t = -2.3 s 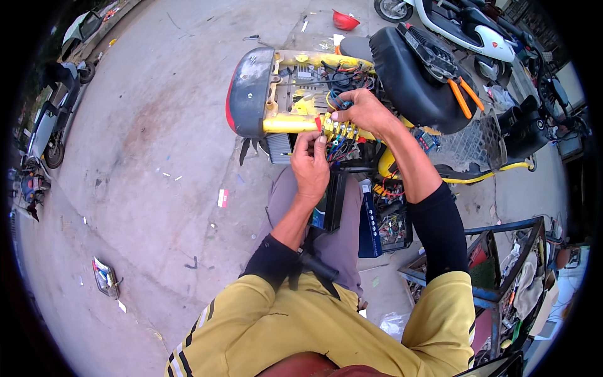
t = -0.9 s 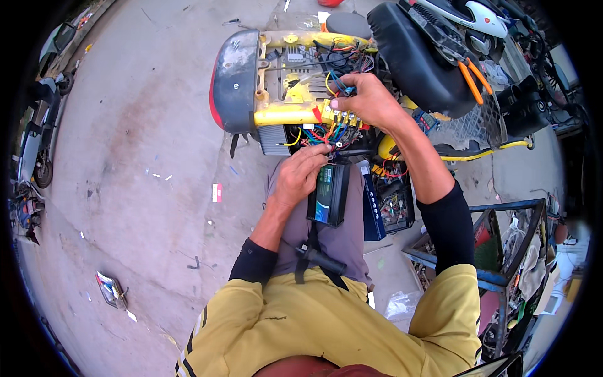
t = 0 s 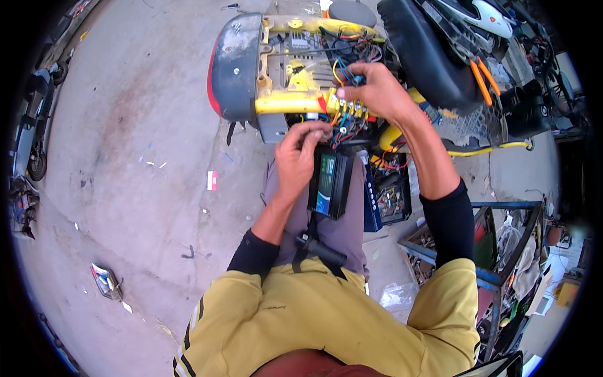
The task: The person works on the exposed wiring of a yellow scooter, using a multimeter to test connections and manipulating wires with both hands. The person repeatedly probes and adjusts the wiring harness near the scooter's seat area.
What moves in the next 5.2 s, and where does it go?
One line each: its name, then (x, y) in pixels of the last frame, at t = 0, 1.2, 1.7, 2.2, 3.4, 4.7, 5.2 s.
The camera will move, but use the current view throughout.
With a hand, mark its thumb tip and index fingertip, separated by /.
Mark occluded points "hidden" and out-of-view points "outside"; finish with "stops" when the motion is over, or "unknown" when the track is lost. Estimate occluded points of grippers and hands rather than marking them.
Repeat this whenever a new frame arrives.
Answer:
small black screwdriver with blue cap: (354, 79) (348, 73) (345, 72) (343, 71) (339, 70) stops
yellow terminal block with wires: (348, 107) (345, 103) (341, 101) stops
left hand: (318, 132)/(321, 126) (316, 114)/(318, 111) (317, 108)/(315, 104) (321, 106)/(317, 102) (316, 119)/(316, 109) (316, 111)/(316, 103) (323, 107)/(317, 94)

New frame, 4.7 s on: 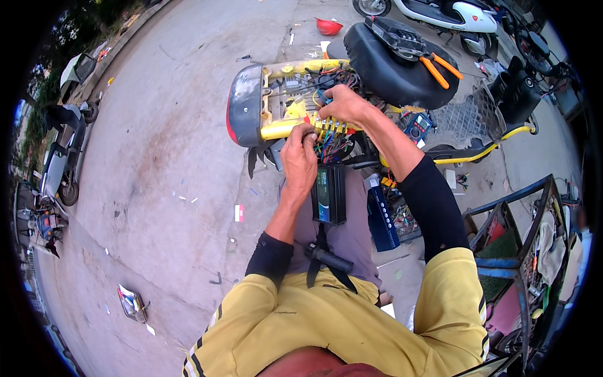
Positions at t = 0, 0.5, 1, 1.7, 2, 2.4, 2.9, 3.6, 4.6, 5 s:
small black screwdriver with blue cap: (326, 99) (326, 100) (323, 100) (322, 99) hidden hidden hidden hidden hidden (367, 146)
left hand: (310, 135)/(309, 128) (316, 131)/(311, 122) (315, 131)/(311, 125) (317, 132)/(313, 128) (311, 133)/(305, 127) (305, 125)/(298, 116) (303, 126)/(297, 117) (299, 126)/(288, 118) (283, 117)/(279, 112) (311, 135)/(310, 126)
right hand: (320, 117)/(321, 106) (320, 117)/(320, 110) (319, 118)/(319, 110) (319, 118)/(318, 111) (306, 113)/(308, 105) (299, 108)/(298, 102) (305, 111)/(303, 104) (299, 102)/(299, 98) (309, 122)/(315, 114) (365, 142)/(367, 135)

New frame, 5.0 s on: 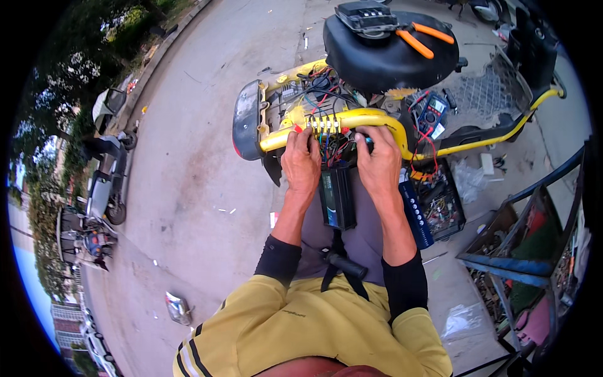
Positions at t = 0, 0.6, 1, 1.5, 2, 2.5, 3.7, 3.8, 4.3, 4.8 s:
small black screwdriver with blue cap: (366, 140) (259, 110) (260, 118) (324, 113) (331, 118) stops
left hand: (312, 139)/(309, 130) (334, 142)/(325, 133) (340, 142)/(333, 134) (330, 137)/(327, 130) stops
right hand: (362, 136)/(363, 128) (257, 116)/(257, 109) (259, 124)/(259, 118) (316, 116)/(314, 110) (327, 121)/(324, 115) (334, 124)/(324, 117) (334, 123)/(324, 117) (330, 123)/(323, 116) stops

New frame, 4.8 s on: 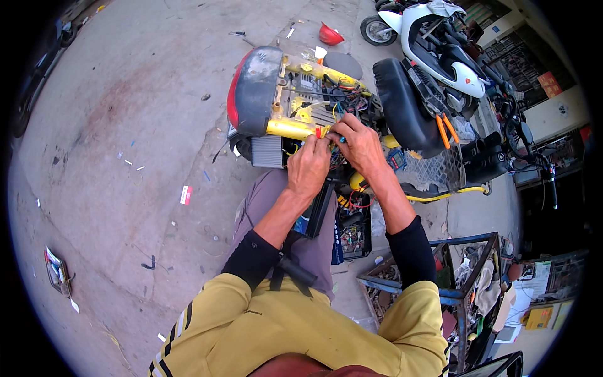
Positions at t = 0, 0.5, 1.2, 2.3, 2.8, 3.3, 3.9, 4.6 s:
small black screwdriver with blue cap: (339, 139) (337, 140) (344, 127) (320, 107) (328, 115) (331, 124) stops
left hand: (325, 149)/(325, 142) (323, 149)/(321, 145) (321, 150)/(318, 145) (323, 117)/(324, 97) (324, 121)/(330, 109) (336, 129)/(337, 125) (335, 130)/(341, 121) (339, 125)/(338, 119)
right hand: (335, 137)/(336, 131) (333, 140)/(337, 134) (345, 128)/(345, 121) (317, 167)/(330, 151) (311, 168)/(326, 150) (325, 164)/(348, 155) (314, 152)/(338, 154) (315, 151)/(339, 153)

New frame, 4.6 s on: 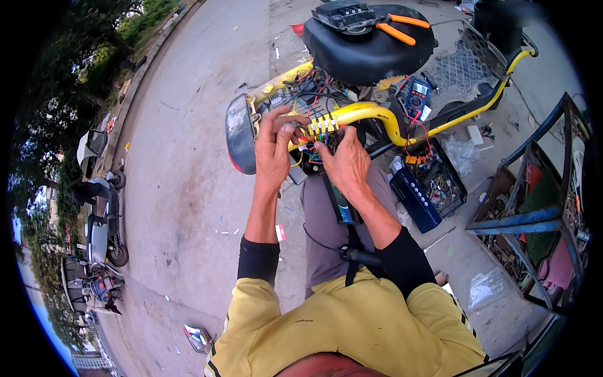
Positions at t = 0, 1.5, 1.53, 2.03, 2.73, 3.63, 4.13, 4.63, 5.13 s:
small black screwdriver with blue cap: (293, 125) (292, 118) (293, 117) (296, 114) (300, 111) (306, 125) (299, 120) (300, 116) (299, 112)
left hand: (293, 122)/(294, 116) (291, 116)/(297, 105) (291, 116)/(297, 105) (302, 124)/(315, 115) (306, 112)/(308, 102) (307, 127)/(310, 116) (291, 110)/(307, 117) (289, 109)/(305, 112) (304, 106)/(309, 105)
right hand: (318, 146)/(343, 131) (320, 138)/(337, 121) stops

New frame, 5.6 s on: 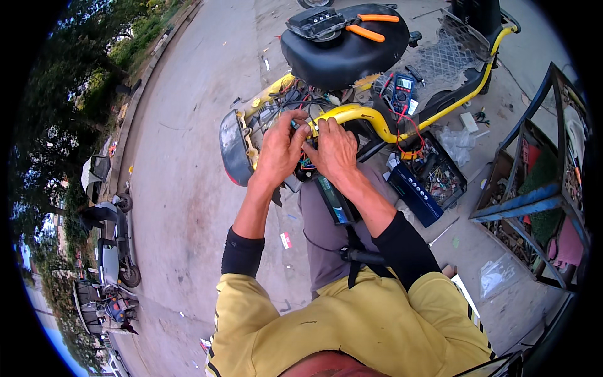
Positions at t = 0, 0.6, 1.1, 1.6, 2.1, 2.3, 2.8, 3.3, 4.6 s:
small black screwdriver with blue cap: (295, 125) (285, 122) (305, 122) (304, 128) (302, 135) (299, 133) (300, 130) (302, 132) (278, 135)
left hand: (306, 128)/(303, 115) (297, 117)/(295, 113) (308, 126)/(311, 107) (304, 135)/(315, 129) (304, 135)/(307, 126) (301, 133)/(306, 124) (305, 130)/(305, 121) (304, 134)/(304, 120) (267, 134)/(274, 124)

